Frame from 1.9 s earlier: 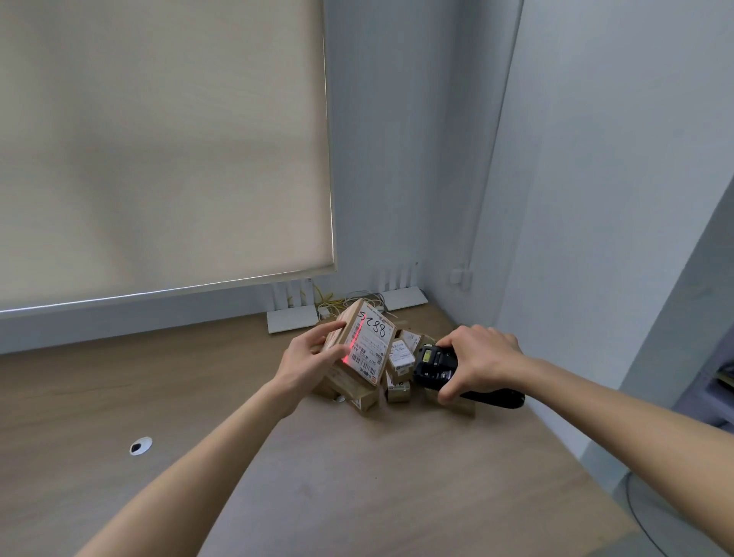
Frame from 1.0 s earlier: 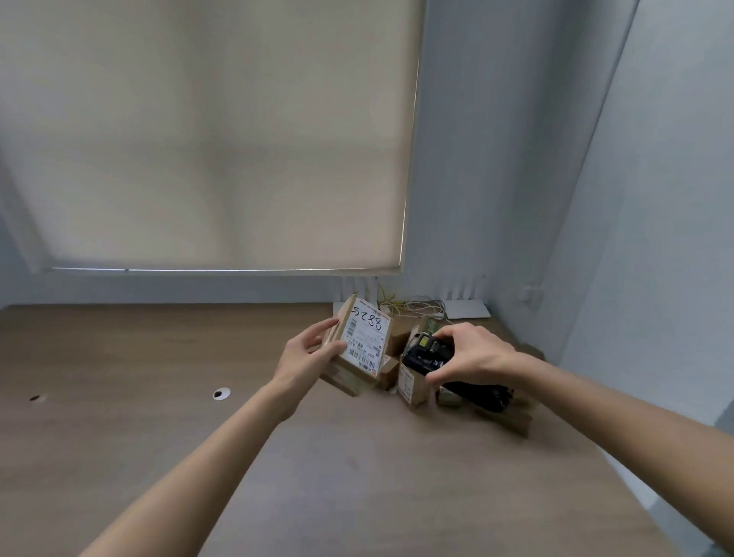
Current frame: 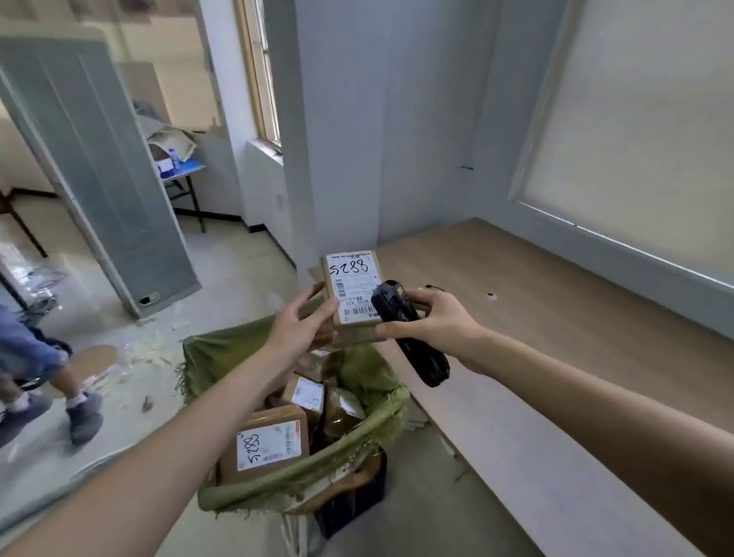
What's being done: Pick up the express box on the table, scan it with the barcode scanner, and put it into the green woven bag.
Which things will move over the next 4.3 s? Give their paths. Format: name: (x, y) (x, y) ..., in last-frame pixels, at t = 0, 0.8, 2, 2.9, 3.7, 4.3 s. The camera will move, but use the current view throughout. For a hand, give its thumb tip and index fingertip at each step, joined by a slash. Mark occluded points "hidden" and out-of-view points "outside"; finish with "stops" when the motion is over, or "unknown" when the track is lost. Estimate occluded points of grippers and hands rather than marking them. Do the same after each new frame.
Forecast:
black barcode scanner: (411, 334) (283, 376) (574, 346) hidden outside outside
cardboard box marked 8825: (353, 296) (249, 376) hidden hidden hidden hidden
left hand: (344, 302)/(326, 283) (235, 372)/(224, 369) (469, 292)/(463, 279) outside outside outside
right hand: (378, 332)/(387, 307) (263, 385)/(268, 371) (537, 341)/(557, 336) unknown

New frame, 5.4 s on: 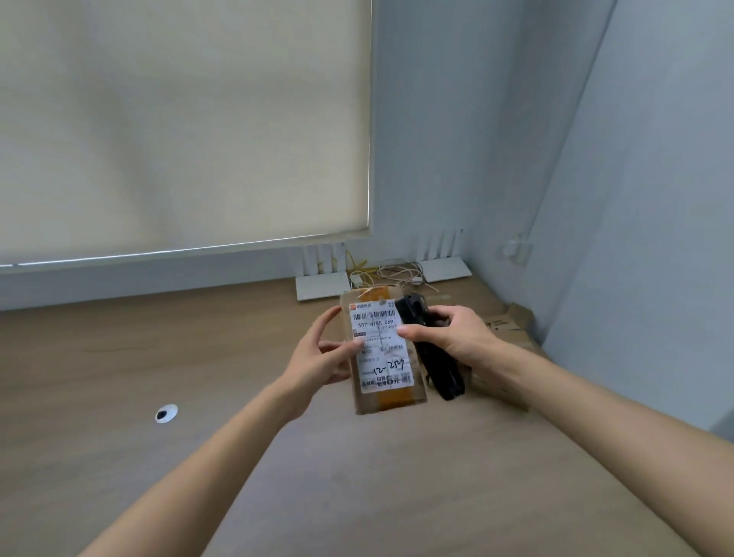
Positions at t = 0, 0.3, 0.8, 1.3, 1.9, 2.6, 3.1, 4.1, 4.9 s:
black barcode scanner: (431, 347) (452, 393) (482, 412) (482, 425) outside hidden hidden hidden outside
cardboard box with orange tape: (383, 349) (343, 351) (342, 354) (336, 369) outside hidden hidden hidden hidden
left hand: (364, 341)/(341, 305) (328, 356)/(283, 299) (338, 358)/(279, 285) (332, 378)/(264, 298) outside unknown
right hand: (397, 334)/(408, 318) (403, 391)/(424, 361) (430, 439)/(446, 370) (426, 451)/(440, 377) outside/(68, 515) unknown

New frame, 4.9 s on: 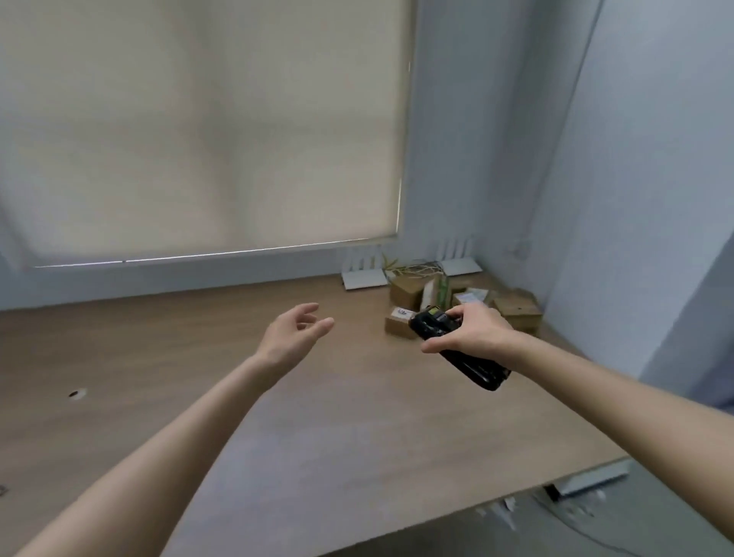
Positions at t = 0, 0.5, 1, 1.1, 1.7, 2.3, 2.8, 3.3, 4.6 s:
black barcode scanner: (460, 349) (523, 324) (458, 320) (451, 325) (420, 324) (430, 313) (427, 304) (445, 260) (238, 361)
small cardboard box with black handwriting: (400, 323) (400, 323) (400, 323) (400, 323) (401, 321) (406, 314) (393, 307) (362, 255) (132, 373)
left hand: (334, 321)/(320, 309) (431, 301)/(418, 292) (402, 307)/(392, 303) (399, 311)/(391, 306) (395, 319)/(385, 315) (397, 312)/(391, 309) (385, 307)/(374, 293) (362, 261)/(342, 246) (117, 388)/(61, 400)
right hand: (417, 349)/(436, 332) (487, 316)/(506, 303) (438, 313)/(451, 311) (433, 317)/(445, 318) (409, 314)/(420, 318) (419, 305)/(423, 305) (411, 298)/(415, 293) (423, 268)/(426, 260) (192, 378)/(196, 360)

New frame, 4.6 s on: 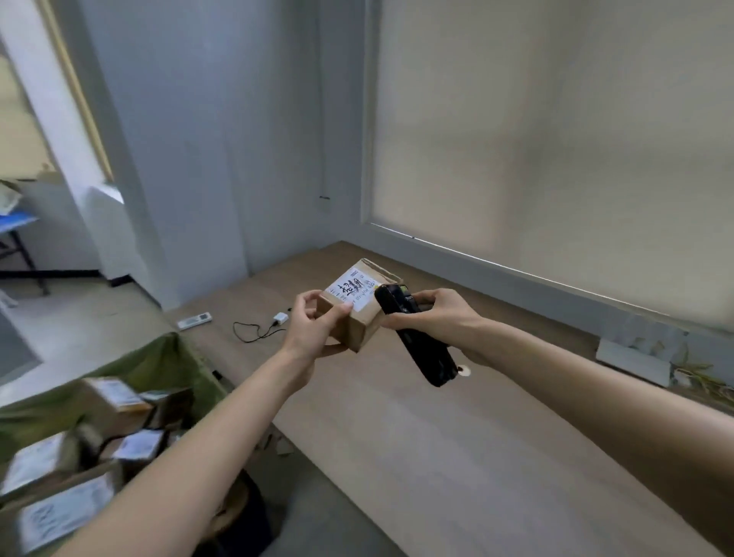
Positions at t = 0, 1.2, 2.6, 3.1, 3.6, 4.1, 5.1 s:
black barcode scanner: (416, 335) (183, 398) (596, 387) outside outside outside outside
small cardboard box with black handwriting: (360, 302) (162, 397) hidden hidden hidden hidden hidden
left hand: (348, 305)/(327, 295) (150, 408)/(140, 406) (478, 309)/(475, 299) outside outside outside outside
right hand: (382, 324)/(394, 317) (152, 404)/(168, 396) (546, 365)/(572, 370) outside outside outside outside

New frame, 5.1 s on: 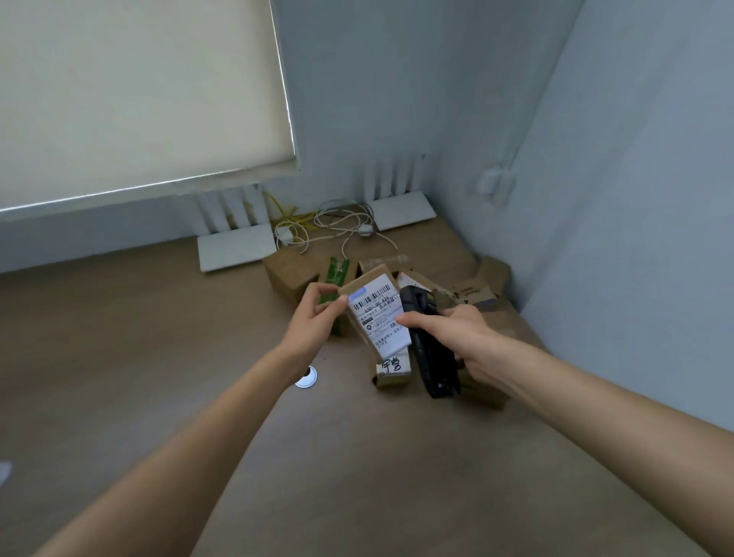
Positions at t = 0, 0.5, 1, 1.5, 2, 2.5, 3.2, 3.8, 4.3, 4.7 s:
black barcode scanner: (430, 342) (441, 409) hidden hidden hidden hidden hidden hidden hidden hidden
cardboard box with blue-marked label: (378, 314) (305, 382) hidden hidden hidden hidden hidden hidden hidden hidden
left hand: (346, 295)/(342, 292) (231, 346)/(231, 309) unknown
right hand: (398, 319)/(416, 326) (357, 396)/(402, 377) unknown

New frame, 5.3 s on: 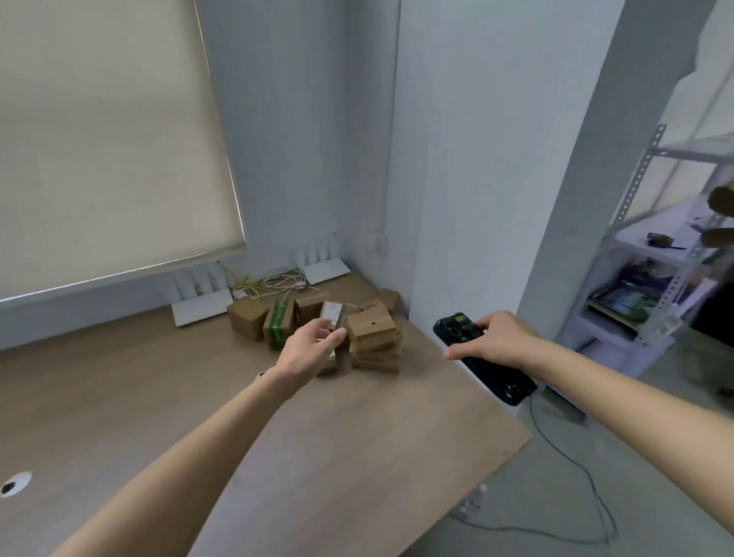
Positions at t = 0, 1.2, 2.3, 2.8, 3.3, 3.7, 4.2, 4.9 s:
black barcode scanner: (485, 359) (405, 313) (402, 286) (420, 263) (451, 252) (453, 260) (449, 262) (438, 265)
larger cardboard box with clear tape: (372, 327) (371, 332) (367, 301) (371, 266) (378, 247) (365, 262) (360, 266) (347, 274)
left hand: (343, 329)/(332, 322) (355, 309)/(344, 312) (353, 298)/(340, 292) (349, 252)/(347, 252) (365, 234)/(355, 218) (357, 245)/(350, 224) (356, 249)/(344, 230) (341, 258)/(327, 240)
right hand: (443, 356)/(464, 349) (384, 310)/(395, 310) (383, 276)/(389, 281) (397, 249)/(401, 249) (424, 254)/(429, 241) (431, 276)/(429, 254) (430, 278)/(423, 252) (416, 286)/(409, 257)

